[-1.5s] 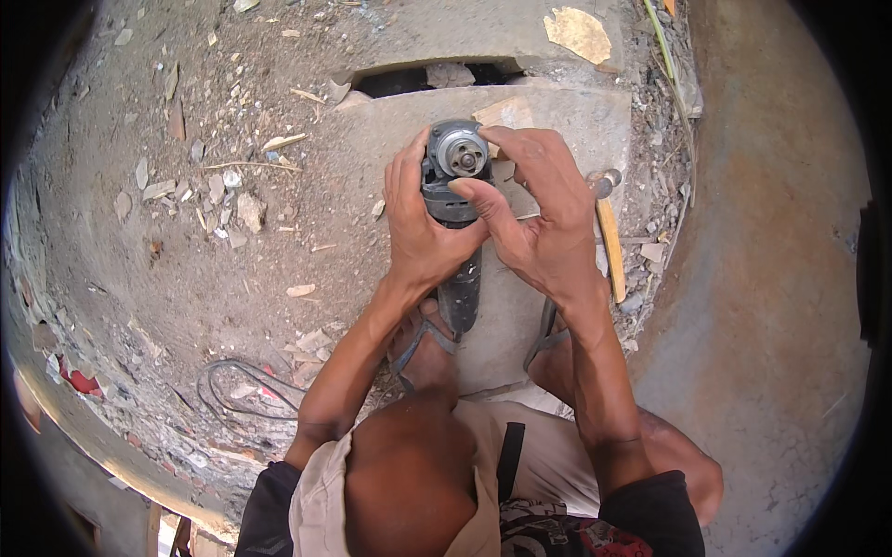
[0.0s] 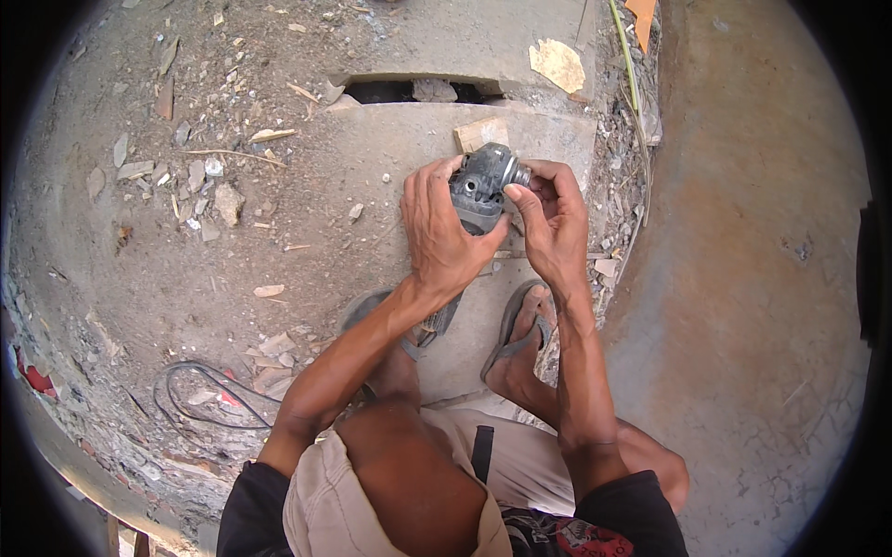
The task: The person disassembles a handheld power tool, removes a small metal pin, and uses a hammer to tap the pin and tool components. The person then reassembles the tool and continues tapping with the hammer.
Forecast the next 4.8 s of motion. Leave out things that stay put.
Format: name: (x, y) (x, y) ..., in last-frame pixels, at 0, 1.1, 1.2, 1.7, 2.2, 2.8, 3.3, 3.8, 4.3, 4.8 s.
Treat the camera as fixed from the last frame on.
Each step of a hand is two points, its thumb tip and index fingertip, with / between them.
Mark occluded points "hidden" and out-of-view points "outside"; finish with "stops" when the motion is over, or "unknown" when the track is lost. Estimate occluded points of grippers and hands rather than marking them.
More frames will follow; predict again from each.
dark grey angle grinder: (463, 230) (469, 228) (469, 228) (470, 227) (469, 227) (469, 226) (464, 224) (464, 225) (468, 227) (445, 228)
right hand: (511, 186)/(518, 170) (515, 189)/(521, 174) (515, 184)/(519, 177) (513, 190)/(522, 167) (516, 179)/(519, 173) (513, 182)/(520, 176) (508, 186)/(515, 169) (511, 184)/(515, 174) (516, 188)/(521, 172) (478, 191)/(497, 165)

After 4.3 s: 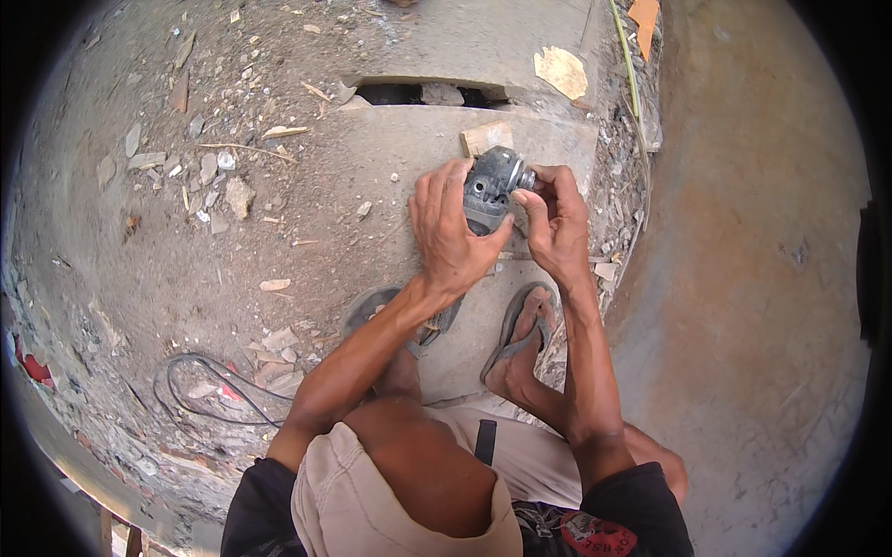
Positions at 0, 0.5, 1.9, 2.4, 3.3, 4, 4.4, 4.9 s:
dark grey angle grinder: (474, 227) (452, 227) stops
left hand: (501, 220)/(470, 162) (482, 218)/(449, 159) (425, 164)/(426, 164) (421, 161)/(419, 160) (415, 159)/(419, 162) (417, 162)/(420, 161) (424, 165)/(424, 162) (426, 169)/(421, 162)
right hand: (522, 191)/(527, 175) (485, 192)/(504, 167) (453, 191)/(472, 170) (452, 194)/(464, 158) stops

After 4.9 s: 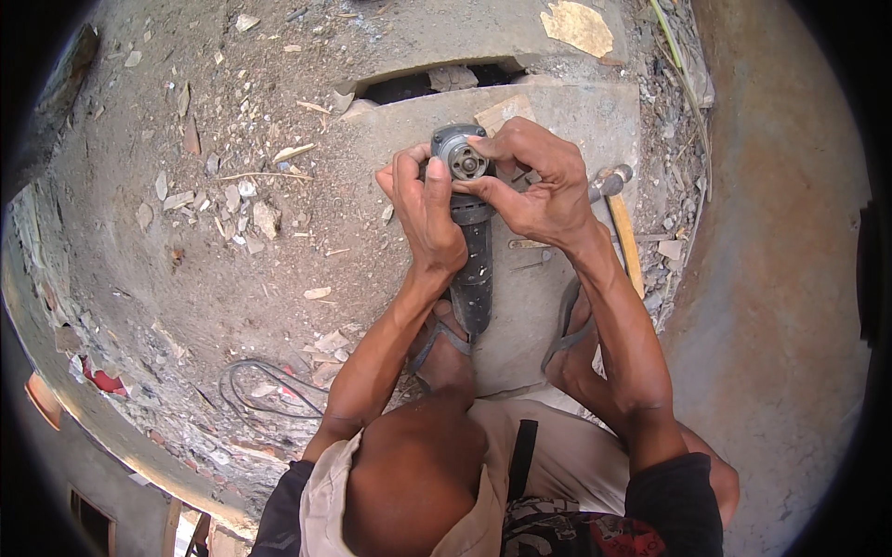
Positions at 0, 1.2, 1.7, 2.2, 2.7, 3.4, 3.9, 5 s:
dark grey angle grinder: (471, 224) (473, 224) (472, 222) (472, 223) (471, 223) (473, 229) (476, 240) (449, 237)
left hand: (438, 165)/(441, 155) (472, 182)/(438, 155) (475, 181)/(438, 155) (479, 178)/(439, 155) (438, 167)/(442, 155) (456, 157)/(439, 156) (447, 148)/(437, 155) (395, 140)/(410, 150)
right hand: (467, 187)/(475, 150) (474, 184)/(479, 150) (479, 183)/(479, 151) (480, 180)/(476, 150) (466, 189)/(474, 152) (483, 183)/(487, 153) (474, 174)/(479, 145) (433, 173)/(440, 132)

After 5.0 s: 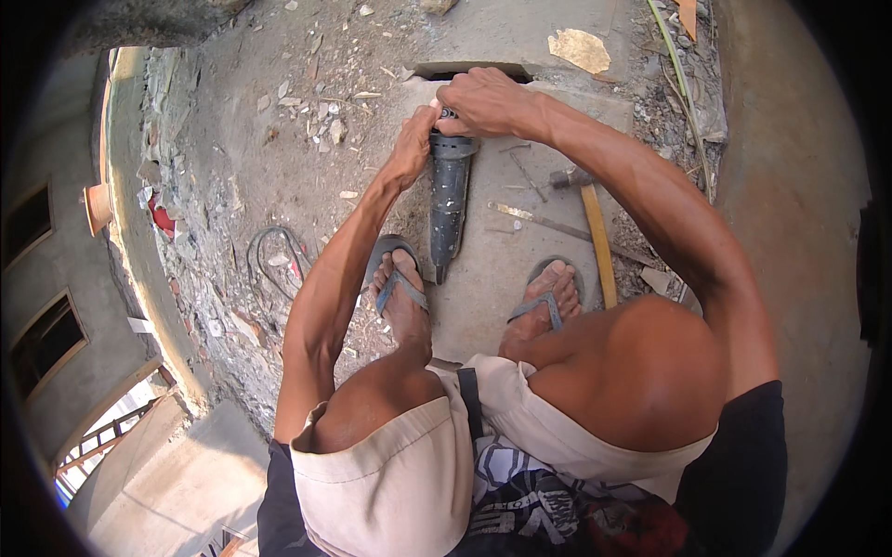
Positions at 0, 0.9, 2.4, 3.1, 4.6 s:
dark grey angle grinder: (449, 184) (450, 204) (450, 193) stops
long metal nail: (528, 177) (528, 177) (517, 168) (499, 137) hidden
left hand: (431, 105)/(447, 121) (440, 154)/(439, 139) (461, 171)/(443, 139) (462, 167)/(447, 143) (439, 136)/(460, 151)
right hand: (442, 127)/(459, 106) (447, 170)/(452, 145) (536, 191)/(534, 183) (509, 153)/(515, 155) (447, 172)/(463, 154)

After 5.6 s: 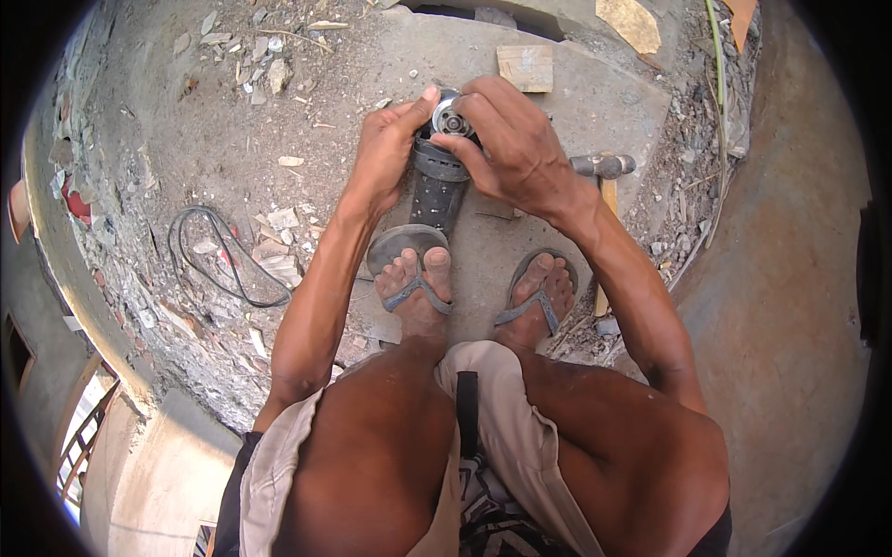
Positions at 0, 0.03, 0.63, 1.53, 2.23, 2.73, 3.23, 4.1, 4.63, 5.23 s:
long metal nail: hidden hidden (453, 90) (402, 59) (455, 85) (472, 84) (472, 84) (473, 87) (482, 85) (484, 80)
left hand: (433, 91)/(451, 113) (433, 92)/(451, 113) (424, 96)/(443, 82) (428, 92)/(421, 70) (437, 100)/(451, 90) (441, 97)/(465, 86) (447, 99)/(462, 85) (445, 95)/(458, 89) (458, 95)/(467, 89) (457, 98)/(476, 93)
right hand: (444, 141)/(466, 120) (444, 141)/(466, 120) (446, 145)/(458, 116) (445, 148)/(453, 121) (446, 147)/(456, 119) (445, 149)/(458, 117) (443, 146)/(462, 115) (487, 76)/(479, 64) (495, 69)/(487, 61) (594, 202)/(623, 202)

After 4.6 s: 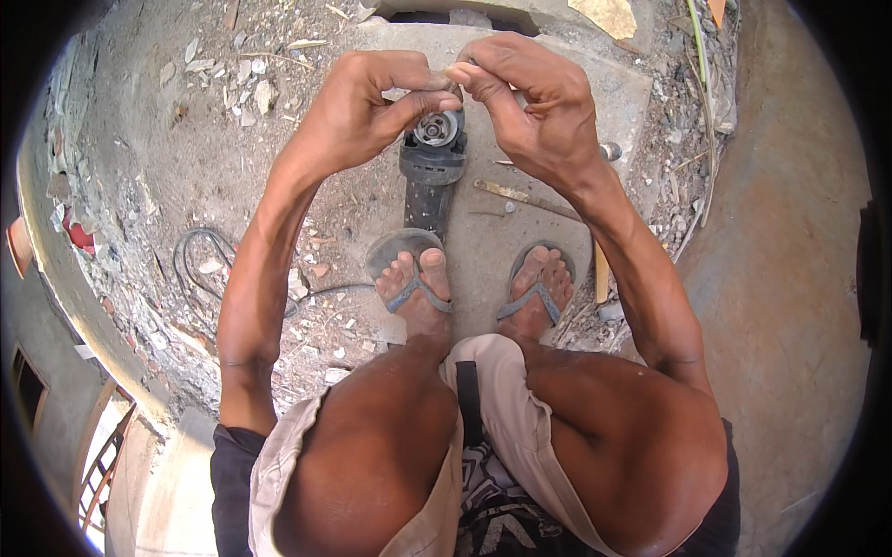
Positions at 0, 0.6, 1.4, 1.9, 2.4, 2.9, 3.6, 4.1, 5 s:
ball-peen hammer with wooden handle: (604, 209) (599, 207) (623, 110) (572, 79) (572, 80) (569, 145) (566, 134) (573, 139) (577, 130)
long metal nail: (459, 89) (461, 84) (456, 81) (435, 75) (431, 79) (428, 65) (450, 100) (446, 95) (455, 77)
right hand: (468, 73)/(460, 67) (584, 191)/(613, 188) (613, 134)/(620, 67) (581, 112)/(578, 50) (576, 108)/(574, 65) (560, 161)/(575, 141) (572, 150)/(586, 126) (574, 159)/(586, 152) (570, 148)/(577, 127)

